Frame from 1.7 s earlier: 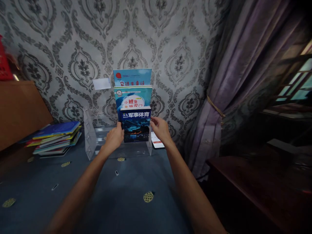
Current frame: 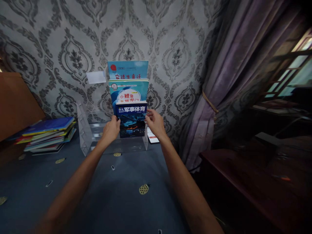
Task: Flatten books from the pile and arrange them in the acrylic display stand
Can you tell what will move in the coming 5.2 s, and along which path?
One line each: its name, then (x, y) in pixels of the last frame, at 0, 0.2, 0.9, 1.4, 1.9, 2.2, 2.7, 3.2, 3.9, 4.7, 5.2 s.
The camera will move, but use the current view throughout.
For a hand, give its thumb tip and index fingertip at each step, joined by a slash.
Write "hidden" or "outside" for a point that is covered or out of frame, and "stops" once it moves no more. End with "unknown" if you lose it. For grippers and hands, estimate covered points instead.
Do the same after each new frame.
royal blue notice booklet: (50, 125) (50, 125) (50, 125) (50, 125) (50, 125) (50, 125) (44, 125) (48, 125) (40, 140) (45, 171) (65, 182)
left hand: (119, 120)/(118, 121) (119, 120)/(119, 120) (119, 120)/(119, 122) (118, 122)/(118, 122) (112, 125)/(112, 122) (91, 130)/(93, 129) (62, 129)/(59, 126) (65, 131)/(58, 125) (49, 150)/(56, 147) (57, 175)/(61, 175) (74, 193)/(83, 184)
right hand: (146, 117)/(144, 110) (146, 117)/(144, 110) (146, 117)/(144, 113) (146, 117)/(144, 113) (149, 114)/(149, 109) (148, 112)/(150, 104) (131, 121)/(127, 115) (119, 173)/(113, 173) (117, 174)/(112, 175) stops

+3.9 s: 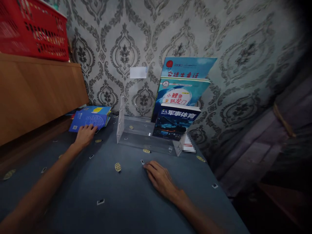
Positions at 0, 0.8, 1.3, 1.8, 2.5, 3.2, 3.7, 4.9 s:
royal blue notice booklet: (89, 121) (91, 146) (105, 161) (135, 174) (136, 174) (136, 175) (137, 177) (139, 176)
left hand: (93, 131)/(97, 129) (97, 153)/(99, 154) (110, 172)/(115, 167) (160, 206)/(155, 192) (122, 161)/(123, 158) (125, 161)/(124, 159) (123, 159)/(123, 158) (153, 196)/(162, 196)
right hand: (148, 170)/(143, 170) (147, 170)/(142, 169) (147, 170)/(141, 168) (147, 167)/(142, 165) (124, 178)/(126, 164) (149, 173)/(147, 163) (107, 201)/(106, 184) (162, 172)/(155, 162)

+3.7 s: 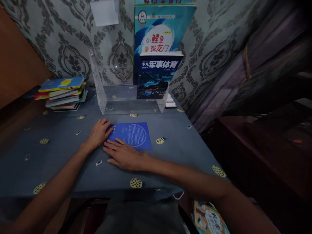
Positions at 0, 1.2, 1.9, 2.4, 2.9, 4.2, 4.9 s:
royal blue notice booklet: (129, 136) (128, 134) (128, 136) (129, 137) (128, 136) (135, 123) (141, 143)
left hand: (113, 127)/(113, 126) (144, 146)/(152, 144) (110, 131)/(112, 127) (110, 153)/(111, 145) (114, 151)/(111, 147) (127, 123)/(129, 124) (127, 136)/(129, 132)
right hand: (106, 161)/(101, 150) (150, 128)/(143, 122) (146, 132)/(142, 125) (145, 133)/(140, 128) (116, 138)/(109, 134) (166, 108)/(154, 115) (132, 133)/(128, 123)

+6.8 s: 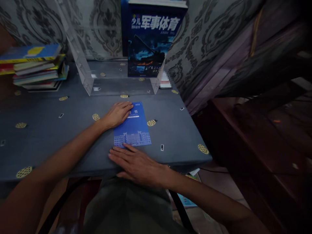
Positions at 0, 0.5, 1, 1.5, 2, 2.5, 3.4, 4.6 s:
royal blue notice booklet: (132, 124) (130, 125) (131, 126) (130, 111) (134, 85) (134, 80) (157, 16) (147, 50)
left hand: (129, 112)/(134, 107) (125, 107)/(120, 104) (121, 102)/(115, 104) (117, 90)/(116, 98) (116, 78)/(121, 84) (119, 82)/(118, 86) (131, 26)/(131, 34) (128, 54)/(126, 53)
right hand: (115, 178)/(107, 158) (135, 127)/(134, 117) (132, 115)/(133, 102) (141, 104)/(139, 108) (147, 91)/(145, 95) (147, 85)/(147, 86) (182, 21)/(175, 27) (168, 51)/(166, 53)

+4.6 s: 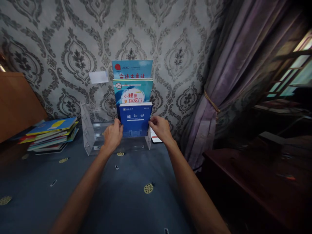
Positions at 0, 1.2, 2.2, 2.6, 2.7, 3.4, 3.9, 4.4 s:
left hand: (121, 126)/(120, 124) (123, 127)/(121, 122) (122, 126)/(123, 122) (122, 126)/(123, 122) (122, 126)/(123, 122) (107, 135)/(109, 128) (66, 132)/(64, 126) (66, 129)/(66, 128)
right hand: (150, 122)/(149, 123) (148, 122)/(148, 117) (149, 122)/(146, 118) (149, 122)/(146, 119) (149, 122)/(147, 118) (149, 124)/(148, 121) (153, 129)/(155, 120) (147, 157)/(146, 150)

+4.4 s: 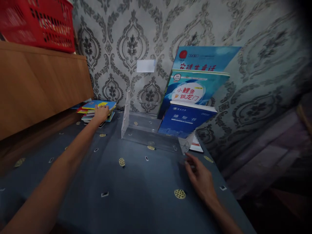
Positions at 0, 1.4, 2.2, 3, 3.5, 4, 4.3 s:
light blue book with yellow patch: (99, 105) (97, 140) (106, 151) (146, 172) (177, 186) stops
left hand: (109, 110)/(108, 109) (95, 152)/(101, 146) (97, 147)/(95, 143) (128, 166)/(126, 159) (152, 181)/(150, 175) (154, 171)/(154, 167) (154, 170)/(155, 165)
right hand: (186, 162)/(184, 154) (177, 166)/(172, 163) (177, 166)/(171, 163) (178, 165)/(173, 161) (184, 166)/(180, 158) (184, 166)/(179, 162) (184, 166)/(180, 164)

